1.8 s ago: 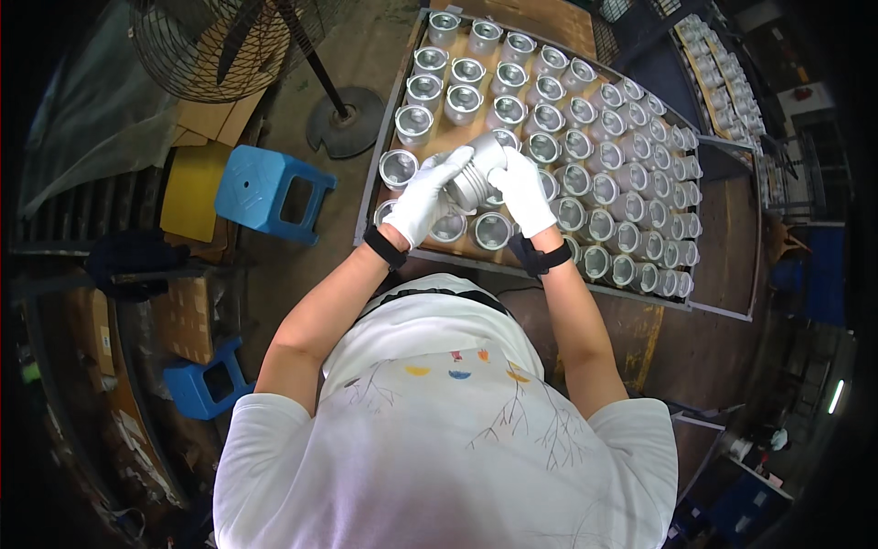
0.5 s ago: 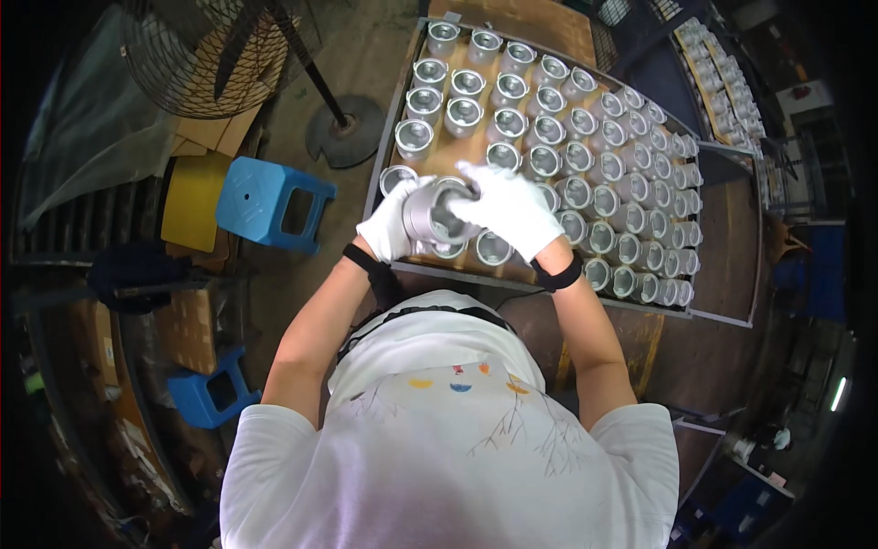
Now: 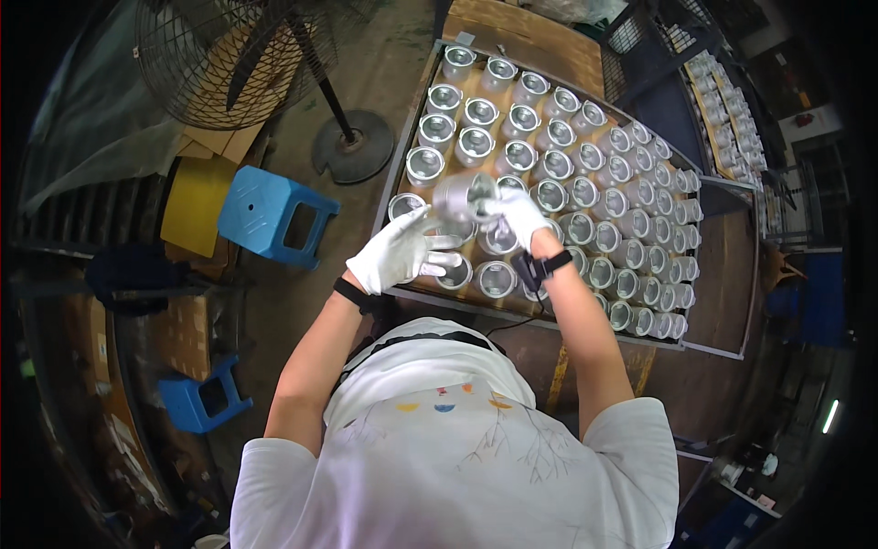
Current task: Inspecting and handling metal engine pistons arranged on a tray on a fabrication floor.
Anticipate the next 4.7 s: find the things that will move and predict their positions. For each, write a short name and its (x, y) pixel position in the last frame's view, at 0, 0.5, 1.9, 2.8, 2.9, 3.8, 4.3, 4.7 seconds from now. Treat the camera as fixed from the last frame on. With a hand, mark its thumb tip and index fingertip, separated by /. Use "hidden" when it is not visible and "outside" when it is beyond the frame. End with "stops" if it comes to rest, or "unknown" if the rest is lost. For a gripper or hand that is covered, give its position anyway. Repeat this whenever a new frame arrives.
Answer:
silver metal piston: (475, 145) (475, 145) (507, 214) (492, 225) (486, 228) (410, 225) (440, 204) (483, 145)
left hand: (421, 208)/(455, 220) (359, 236)/(389, 239) (471, 206)/(495, 230) (472, 205)/(493, 203) (464, 203)/(488, 203) (402, 191)/(430, 199) (419, 189)/(444, 206) (358, 197)/(382, 199)
right hand: (482, 202)/(478, 201) (475, 191)/(479, 189) (530, 205)/(513, 194) (516, 232)/(521, 227) (509, 230)/(517, 230) (487, 186)/(476, 217) (469, 199)/(467, 206) (491, 143)/(497, 154)

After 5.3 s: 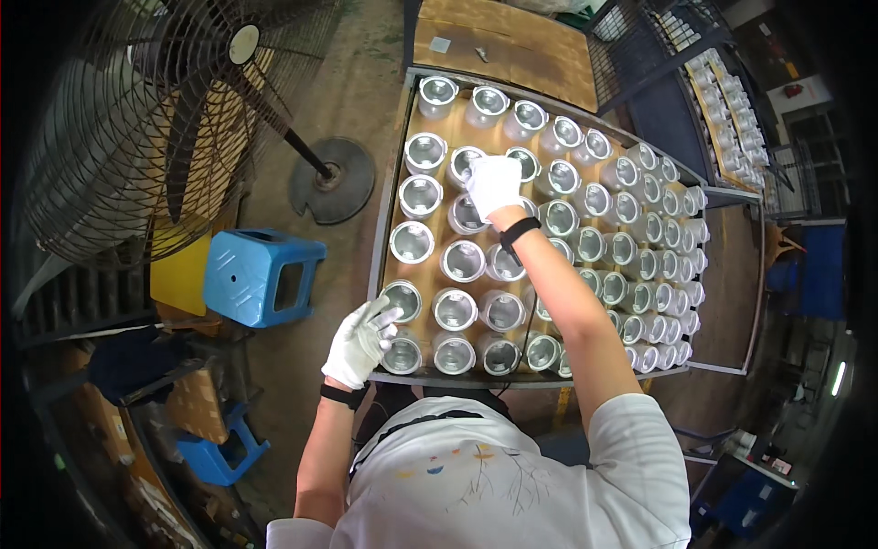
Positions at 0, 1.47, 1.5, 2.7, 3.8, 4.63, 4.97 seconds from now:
silver metal piston: (468, 166) (447, 312) (443, 310) (407, 335) (486, 180) (478, 156) (478, 156)
left hand: (361, 307)/(386, 303) (418, 299)/(462, 302) (413, 296)/(456, 296) (388, 302)/(423, 298) (400, 284)/(437, 296) (367, 323)/(403, 322) (354, 339)/(386, 335)
right hand: (467, 177)/(473, 178) (478, 305)/(464, 278) (474, 308)/(464, 278) (502, 274)/(485, 297) (495, 179)/(505, 180) (447, 147)/(449, 147) (433, 149)/(437, 147)

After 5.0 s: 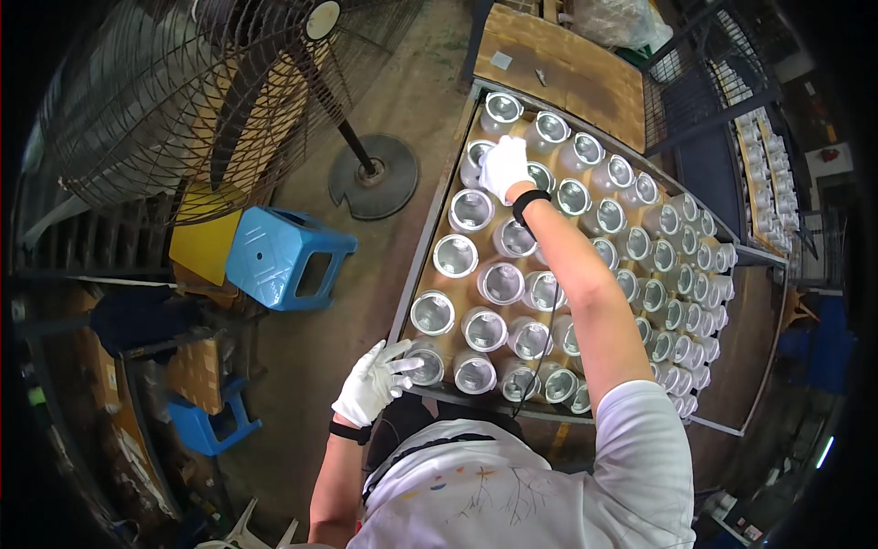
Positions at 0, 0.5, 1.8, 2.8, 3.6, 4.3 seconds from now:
silver metal piston: (480, 163) (504, 224) (454, 349) (436, 329) (493, 205) (495, 158)
left hand: (380, 342)/(412, 344) (407, 317)/(444, 325) (429, 314)/(472, 311) (415, 293)/(460, 298) (433, 299)/(470, 312) (374, 336)/(406, 333)
right hand: (490, 166)/(494, 165) (535, 196)/(516, 191) (486, 337)/(491, 321) (561, 291)/(533, 318) (513, 207)/(515, 211) (505, 159)/(510, 169)

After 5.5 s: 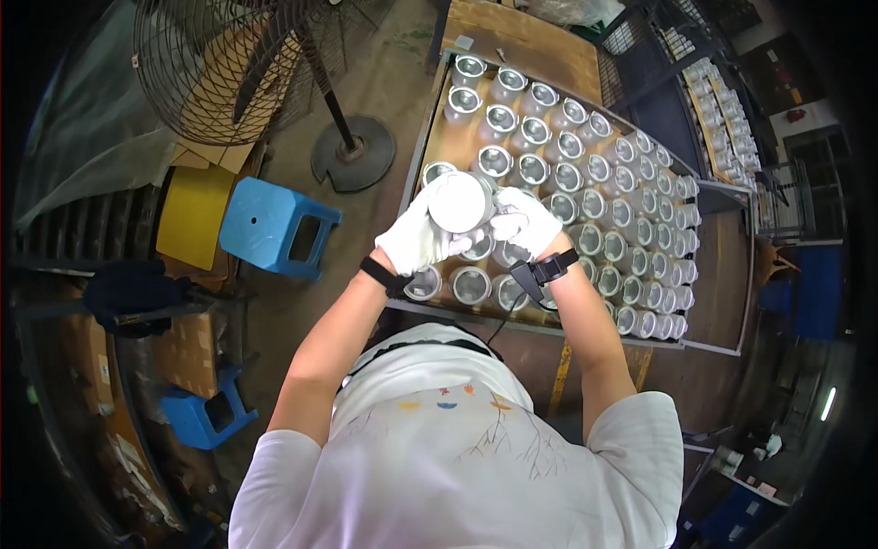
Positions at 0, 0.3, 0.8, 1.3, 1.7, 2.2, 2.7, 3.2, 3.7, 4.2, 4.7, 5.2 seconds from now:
silver metal piston: (462, 202) (471, 216) (463, 220) (451, 208) (441, 217) (445, 231) (443, 219) (443, 221) (446, 220) (431, 217) (436, 221) (464, 134)
left hand: (442, 182)/(473, 192) (451, 193)/(485, 203) (436, 202)/(468, 204) (419, 188)/(446, 186) (418, 187)/(458, 194) (429, 196)/(458, 206) (417, 191)/(434, 189) (413, 200)/(426, 193) (415, 197)/(432, 191) (411, 197)/(446, 201) (411, 196)/(440, 204) (394, 216)/(428, 219)
right hand: (507, 192)/(496, 192) (499, 213)/(485, 203) (480, 213)/(465, 197) (480, 224)/(475, 199) (472, 218)/(469, 198) (491, 180)/(476, 183) (483, 201)/(480, 212) (477, 210)/(486, 184) (495, 184)/(483, 193) (516, 170)/(495, 191) (455, 214)/(452, 221) (467, 133)/(470, 140)

